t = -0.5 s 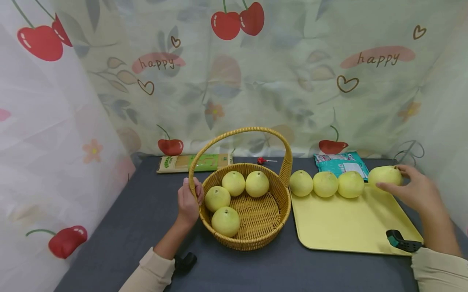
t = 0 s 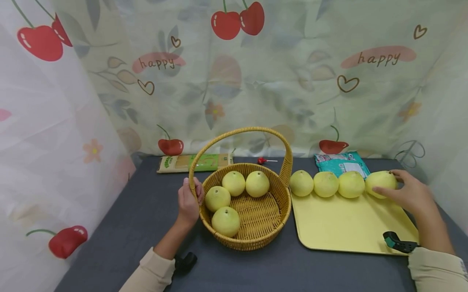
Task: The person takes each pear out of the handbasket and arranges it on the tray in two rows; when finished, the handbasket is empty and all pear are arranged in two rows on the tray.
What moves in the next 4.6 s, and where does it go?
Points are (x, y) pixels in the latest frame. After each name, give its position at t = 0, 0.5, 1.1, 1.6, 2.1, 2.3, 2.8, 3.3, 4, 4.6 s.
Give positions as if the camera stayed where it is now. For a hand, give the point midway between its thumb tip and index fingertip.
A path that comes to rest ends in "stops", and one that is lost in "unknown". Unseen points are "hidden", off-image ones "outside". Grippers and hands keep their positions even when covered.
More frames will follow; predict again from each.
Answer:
yellow-green pear: (257, 184) (257, 184) (257, 184) (257, 184) (257, 184) (257, 184) (257, 184) (257, 183) (252, 193) (251, 192)
right hand: (378, 177) (375, 178) (376, 176) (360, 163) (306, 186) (292, 190) (273, 187) (254, 179) (247, 188) (246, 187)

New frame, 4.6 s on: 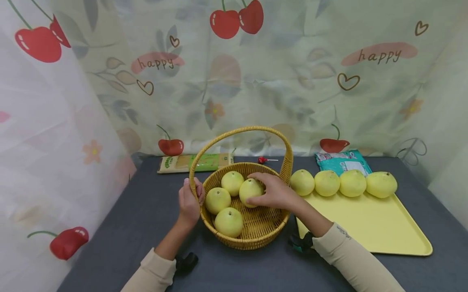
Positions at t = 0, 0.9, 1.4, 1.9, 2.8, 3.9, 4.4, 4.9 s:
yellow-green pear: (252, 192) (262, 189) (277, 188) (292, 189) (307, 189) (307, 202) stops
right hand: (247, 187) (258, 183) (272, 184) (287, 182) (300, 183) (300, 198) (300, 193) (277, 185)

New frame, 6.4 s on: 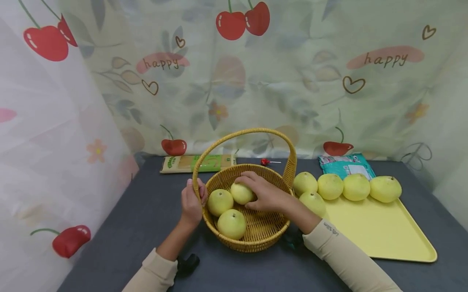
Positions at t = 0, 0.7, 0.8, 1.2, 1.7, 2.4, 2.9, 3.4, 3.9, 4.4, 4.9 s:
yellow-green pear: (243, 192) (245, 200) (245, 199) (247, 200) (247, 200) (250, 199) (258, 198) (270, 198) (281, 198) (298, 192) (321, 181)
right hand: (240, 192) (241, 199) (242, 198) (241, 198) (241, 198) (242, 196) (249, 194) (261, 194) (273, 193) (290, 186) (311, 174)

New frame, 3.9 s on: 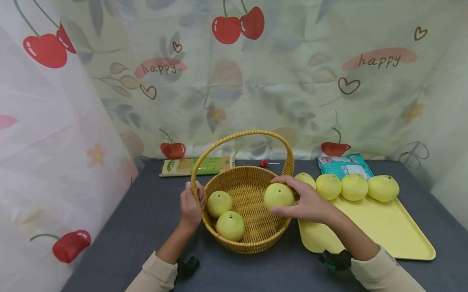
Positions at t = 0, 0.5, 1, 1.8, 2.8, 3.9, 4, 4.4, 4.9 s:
yellow-green pear: (279, 199) (296, 192) (317, 182) (336, 192) (338, 206) stops
right hand: (271, 194) (288, 187) (308, 174) (325, 185) (328, 203) (306, 192) (298, 195) (259, 210) (233, 222)

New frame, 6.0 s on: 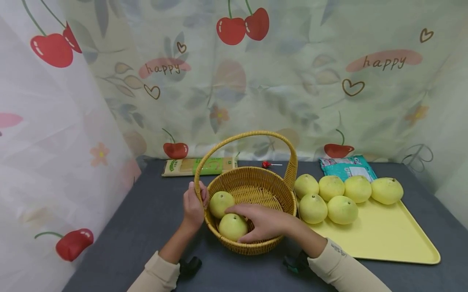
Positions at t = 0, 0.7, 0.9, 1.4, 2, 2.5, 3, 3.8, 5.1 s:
yellow-green pear: (233, 227) (234, 226) (234, 226) (238, 224) (252, 221) (265, 219) (280, 217) (321, 206) (378, 202)
right hand: (231, 223) (233, 222) (233, 222) (237, 215) (251, 213) (264, 212) (280, 210) (321, 198) (371, 194)

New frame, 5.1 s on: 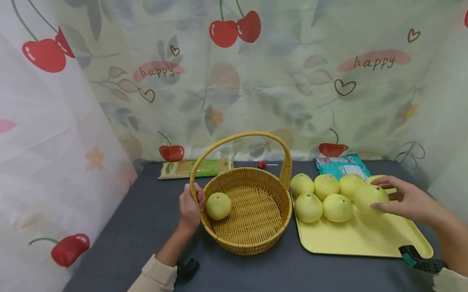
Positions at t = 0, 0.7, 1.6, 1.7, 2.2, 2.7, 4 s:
yellow-green pear: (371, 200) (367, 210) stops
right hand: (365, 192) (367, 200) (364, 199) (365, 200) (359, 191) (324, 189) (232, 202)

